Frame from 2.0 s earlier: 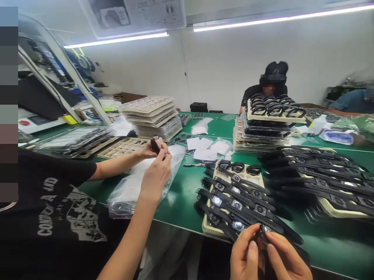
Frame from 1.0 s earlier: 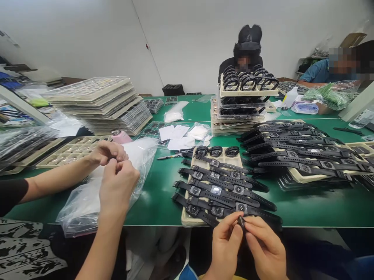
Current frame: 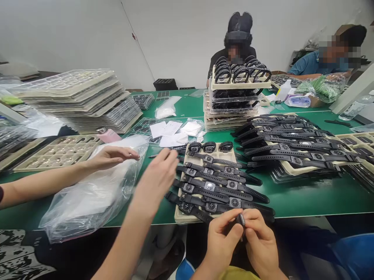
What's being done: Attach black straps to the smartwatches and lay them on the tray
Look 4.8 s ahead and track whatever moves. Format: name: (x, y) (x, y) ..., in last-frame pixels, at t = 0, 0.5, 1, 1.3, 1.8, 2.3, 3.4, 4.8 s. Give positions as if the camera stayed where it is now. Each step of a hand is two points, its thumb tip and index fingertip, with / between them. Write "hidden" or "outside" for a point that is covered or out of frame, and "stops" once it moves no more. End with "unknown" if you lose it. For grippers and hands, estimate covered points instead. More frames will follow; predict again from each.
black smartwatch with strap: (241, 222) (247, 226) (248, 246) (250, 250) (248, 237) (247, 238) (244, 232) (243, 229)
left hand: (243, 225)/(243, 213) (245, 227)/(246, 220) (241, 217)/(248, 227) (244, 216)/(249, 223) (245, 219)/(253, 229) (242, 219)/(252, 230) (240, 219)/(249, 233) (236, 215)/(243, 224)
right hand: (246, 231)/(242, 229) (250, 233)/(249, 236) (250, 217)/(242, 213) (243, 208)/(246, 221) (247, 182)/(247, 192) (245, 193)/(241, 198) (244, 197)/(241, 213) (243, 199)/(241, 213)

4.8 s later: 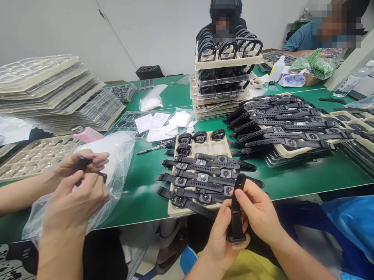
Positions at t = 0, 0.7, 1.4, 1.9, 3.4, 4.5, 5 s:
black smartwatch with strap: (237, 219) (237, 217) (238, 218) (240, 213) (241, 218) (241, 227) (242, 211)
left hand: (229, 206)/(237, 213) (229, 205)/(237, 215) (228, 206)/(239, 207) (237, 218)/(234, 212) (245, 219)/(246, 213) (239, 216)/(241, 203) (241, 220)/(234, 207)
right hand: (235, 189)/(234, 203) (234, 182)/(232, 194) (235, 188)/(230, 198) (245, 200)/(234, 203) (257, 200)/(249, 200) (230, 193)/(235, 202) (254, 202)/(249, 184)

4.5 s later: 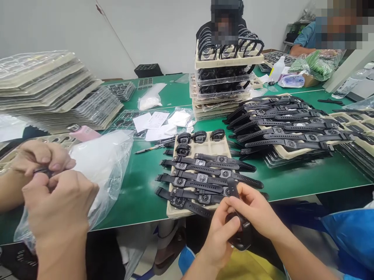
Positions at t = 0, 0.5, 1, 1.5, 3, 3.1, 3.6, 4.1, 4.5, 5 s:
black smartwatch with strap: (240, 228) (241, 212) (240, 211) (241, 214) (241, 214) (241, 210) (256, 214) (263, 218) (245, 232) (235, 232)
left hand: (239, 217)/(240, 204) (240, 221)/(233, 208) (243, 218)/(238, 204) (247, 220)/(240, 206) (244, 217)/(242, 206) (241, 215)/(238, 202) (263, 221)/(259, 209) (280, 228)/(267, 212) (254, 244)/(247, 223) (248, 244)/(241, 225)
right hand: (230, 194)/(234, 202) (253, 203)/(248, 185) (249, 205)/(240, 197) (249, 208)/(242, 199) (251, 216)/(247, 210) (251, 216)/(249, 210) (268, 216)/(265, 212) (279, 223)/(275, 221) (267, 239)/(261, 241) (247, 237)/(246, 235)

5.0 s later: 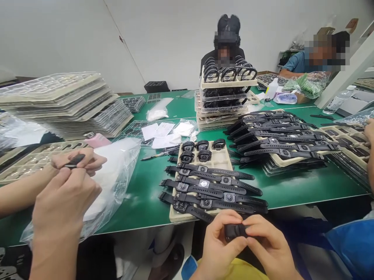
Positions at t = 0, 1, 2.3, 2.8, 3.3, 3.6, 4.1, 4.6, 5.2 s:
black smartwatch with strap: (235, 231) (238, 204) (247, 212) (246, 211) (240, 203) (233, 200) (233, 199) (219, 153) (220, 154)
left hand: (247, 241)/(240, 225) (230, 214)/(240, 206) (243, 223)/(249, 214) (249, 217)/(254, 214) (239, 205)/(234, 198) (226, 194)/(227, 192) (224, 202)/(223, 188) (198, 209)/(200, 209) (228, 180)/(225, 182)
right hand: (247, 236)/(245, 235) (246, 210)/(245, 222) (255, 223)/(253, 219) unknown

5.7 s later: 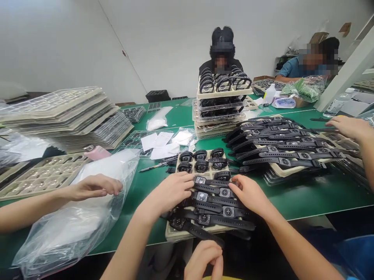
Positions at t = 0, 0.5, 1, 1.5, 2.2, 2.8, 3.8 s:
black smartwatch with strap: (200, 180) (201, 181) (202, 163) (254, 224) (247, 218) (242, 227) (242, 222)
left hand: (196, 180)/(187, 196) (197, 189)/(197, 196) (161, 199)/(159, 205) (257, 248)/(247, 217) (242, 220)/(245, 211) (231, 238)/(237, 243) (242, 228)/(238, 215)
right hand: (231, 183)/(232, 185) (228, 184)/(230, 185) (213, 158)/(218, 159) unknown

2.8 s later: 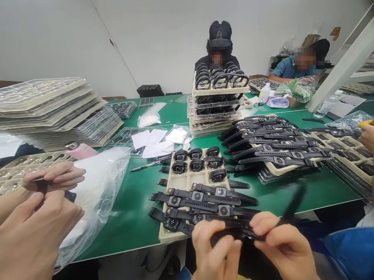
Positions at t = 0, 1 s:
left hand: (228, 240)/(234, 245) (238, 229)/(234, 215)

